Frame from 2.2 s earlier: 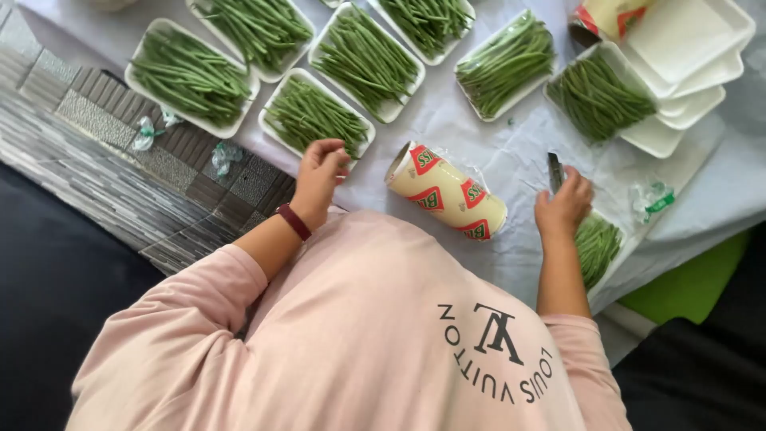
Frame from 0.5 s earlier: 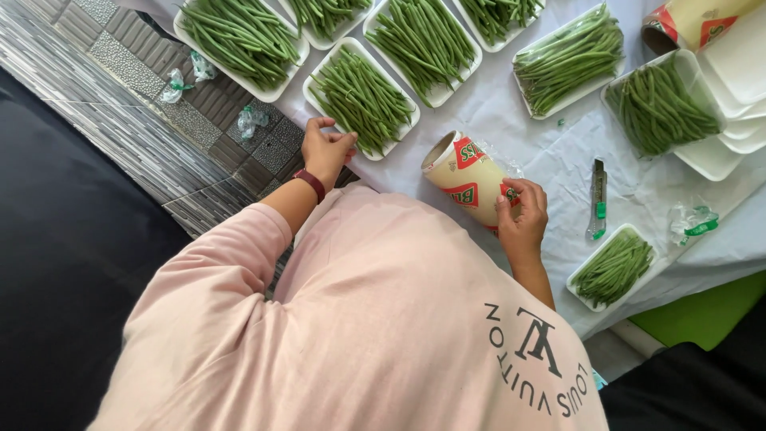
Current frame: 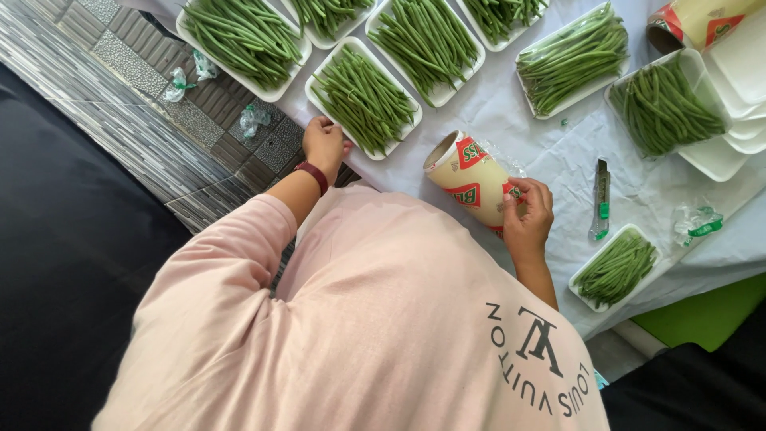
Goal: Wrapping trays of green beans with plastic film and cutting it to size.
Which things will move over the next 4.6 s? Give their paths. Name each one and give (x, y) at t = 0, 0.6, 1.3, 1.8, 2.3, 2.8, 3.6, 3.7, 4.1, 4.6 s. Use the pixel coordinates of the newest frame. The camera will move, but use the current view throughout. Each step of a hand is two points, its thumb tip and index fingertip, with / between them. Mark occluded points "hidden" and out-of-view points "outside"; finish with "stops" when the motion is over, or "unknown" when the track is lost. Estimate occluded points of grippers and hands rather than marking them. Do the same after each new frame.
white foam tray of green beans: (363, 98) (353, 110) (504, 114) (634, 189) (614, 254) (635, 227) (574, 173) (570, 173) (577, 165) (546, 187)
roll of plastic film with red logos: (475, 182) (476, 182) (514, 206) (514, 206) (496, 198) (499, 216) stops
left hand: (336, 126)/(333, 122) (321, 131)/(317, 126) (429, 104)/(434, 93) (577, 143)/(574, 144) (539, 171)/(505, 175) (511, 219)/(514, 222) (617, 287)/(599, 273) (643, 298)/(618, 288) (707, 284)/(686, 277) (642, 104)/(619, 124)
right hand: (511, 194)/(511, 182) (511, 191)/(512, 178) (559, 131)/(527, 114) (640, 211)/(617, 186) (634, 282)/(611, 267) (647, 253)/(620, 219) (578, 193)/(566, 181) (574, 191)/(561, 178) (561, 189)/(546, 185) (545, 207)/(532, 182)

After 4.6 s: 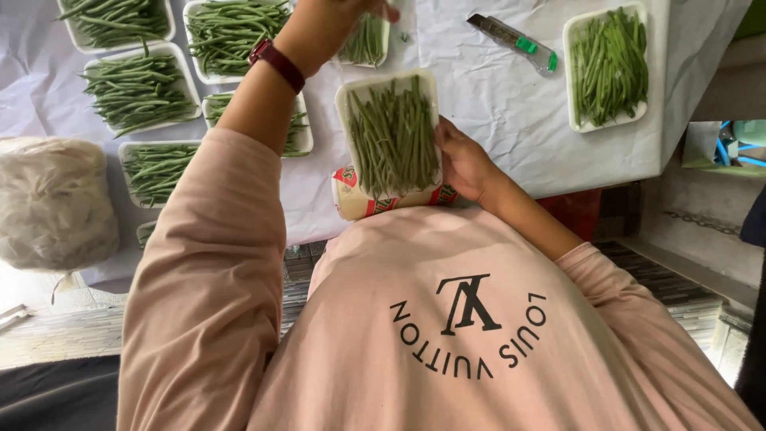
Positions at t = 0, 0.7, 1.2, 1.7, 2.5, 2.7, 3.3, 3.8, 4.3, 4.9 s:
white foam tray of green beans: (390, 135) (395, 138) (398, 137) (397, 137) (396, 139) (392, 138) (396, 141) (400, 144) (396, 143) (392, 92)
roll of plastic film with red logos: (393, 195) (393, 195) (393, 195) (393, 195) (393, 195) (393, 195) (393, 195) (393, 195) (393, 195) (395, 168)
left hand: outside/(386, 21) (373, 47)/(376, 61) (378, 41)/(374, 61) (363, 12)/(351, 10) (379, 35)/(372, 53) (374, 33)/(365, 50) (379, 120)/(392, 99) (370, 106)/(407, 112) (339, 95)/(392, 102) (321, 40)/(400, 53)
right hand: (434, 128)/(413, 115) (448, 82)/(402, 100) (430, 33)/(426, 48) (434, 34)/(427, 48) (446, 25)/(441, 39) (425, 38)/(422, 57) (436, 87)/(429, 77) (441, 100)/(432, 109) (457, 126)/(461, 141) (458, 113)/(446, 121)

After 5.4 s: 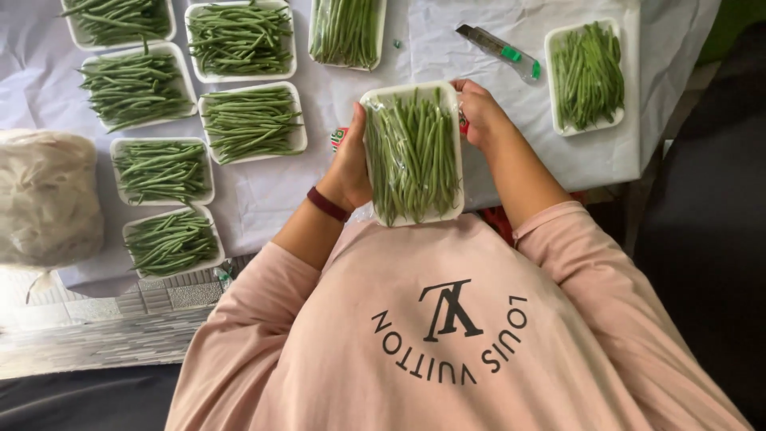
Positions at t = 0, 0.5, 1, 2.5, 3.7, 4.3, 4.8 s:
white foam tray of green beans: (412, 153) (419, 166) (417, 172) (420, 176) (422, 165) (429, 185) (426, 199)
roll of plastic film with red logos: (401, 126) (410, 103) (407, 119) stops
green utility knife: (500, 51) (500, 51) (500, 51) (500, 51) (490, 42) (482, 75) (484, 94)
left hand: (357, 103)/(417, 112) (370, 126)/(422, 132) (374, 120)/(425, 143) (332, 165)/(349, 155) (390, 102)/(401, 121) (394, 132)/(414, 148) (393, 143)/(412, 156)
right hand: (446, 105)/(447, 90) (461, 93)/(475, 79) (484, 130)/(428, 148) (440, 116)/(424, 133) (507, 60)/(501, 23) (491, 76)/(486, 71) (487, 111)/(475, 122)

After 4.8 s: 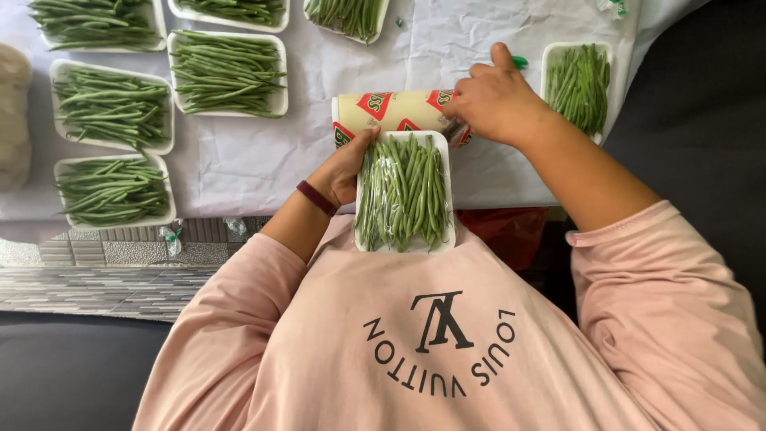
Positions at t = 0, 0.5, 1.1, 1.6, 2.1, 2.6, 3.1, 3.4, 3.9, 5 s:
white foam tray of green beans: (405, 192) (392, 188) (395, 184) (385, 184) (381, 168) (392, 160) (389, 148) (374, 135) (339, 117) (349, 137)
green utility knife: (481, 96) (550, 115) (478, 90) stops
left hand: (380, 128)/(397, 146) (371, 116)/(389, 138) (379, 113)/(395, 141) (362, 84)/(393, 123) (347, 100)/(386, 116) (343, 82)/(390, 93) (305, 75)/(352, 64) (351, 82)/(366, 86) (300, 65)/(319, 76) (324, 100)/(333, 94)
right hand: (479, 114)/(465, 123) (548, 106)/(546, 109) (414, 142)/(400, 105) (395, 143)/(385, 105) (421, 94)/(387, 95) (447, 85)/(443, 91) (452, 82)/(446, 85) (451, 95)/(428, 93) (414, 181)/(412, 148) (406, 145)/(415, 145)

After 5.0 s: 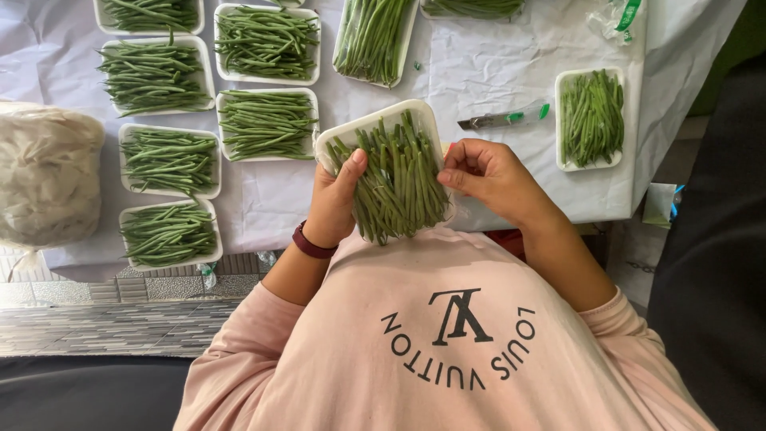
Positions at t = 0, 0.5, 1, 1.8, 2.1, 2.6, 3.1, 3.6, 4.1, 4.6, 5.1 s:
white foam tray of green beans: (387, 171) (390, 177) (407, 182) (412, 184) (417, 192) (401, 189) (385, 180) (386, 186) (378, 189) (381, 190) (385, 193)
left hand: (365, 141)/(371, 134) (371, 158)/(375, 152) (398, 160)/(405, 158) (401, 149)/(406, 143) (403, 154)/(412, 151) (365, 156)/(386, 155) (345, 160)/(365, 152) (355, 167)/(368, 152) (345, 170)/(360, 156) (348, 173)/(360, 156) (358, 176)/(364, 154)
right hand: (439, 174)/(448, 173) (468, 164)/(465, 164) (474, 137)/(465, 149) (518, 108)/(505, 120) (466, 119)/(461, 126) (449, 156)/(443, 169) (458, 228)/(469, 213) (484, 209)/(488, 212) (475, 208)/(464, 203) (468, 186)/(468, 196) (428, 199)/(418, 195)

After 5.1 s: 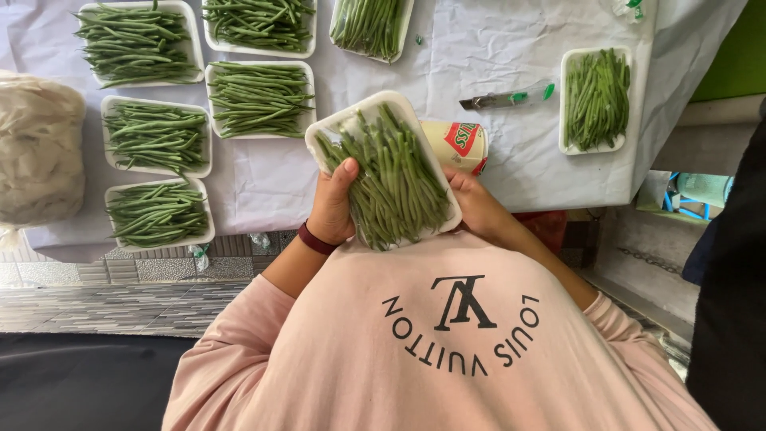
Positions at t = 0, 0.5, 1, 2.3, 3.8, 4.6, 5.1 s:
white foam tray of green beans: (384, 171) (410, 156) (446, 82) (401, 152) (380, 139) (358, 132) (360, 132)
left hand: (357, 153)/(364, 130) (406, 133)/(415, 120) (306, 101)/(365, 87) (369, 115)/(394, 119) (327, 96)/(382, 101) (296, 95)/(347, 95) (303, 95)/(347, 96)
right hand: (428, 180)/(418, 175) (490, 80)/(441, 78) (503, 80)/(483, 74) (481, 71)/(479, 84) (452, 111)/(447, 113) (449, 120)/(447, 133) (453, 115)/(452, 131)

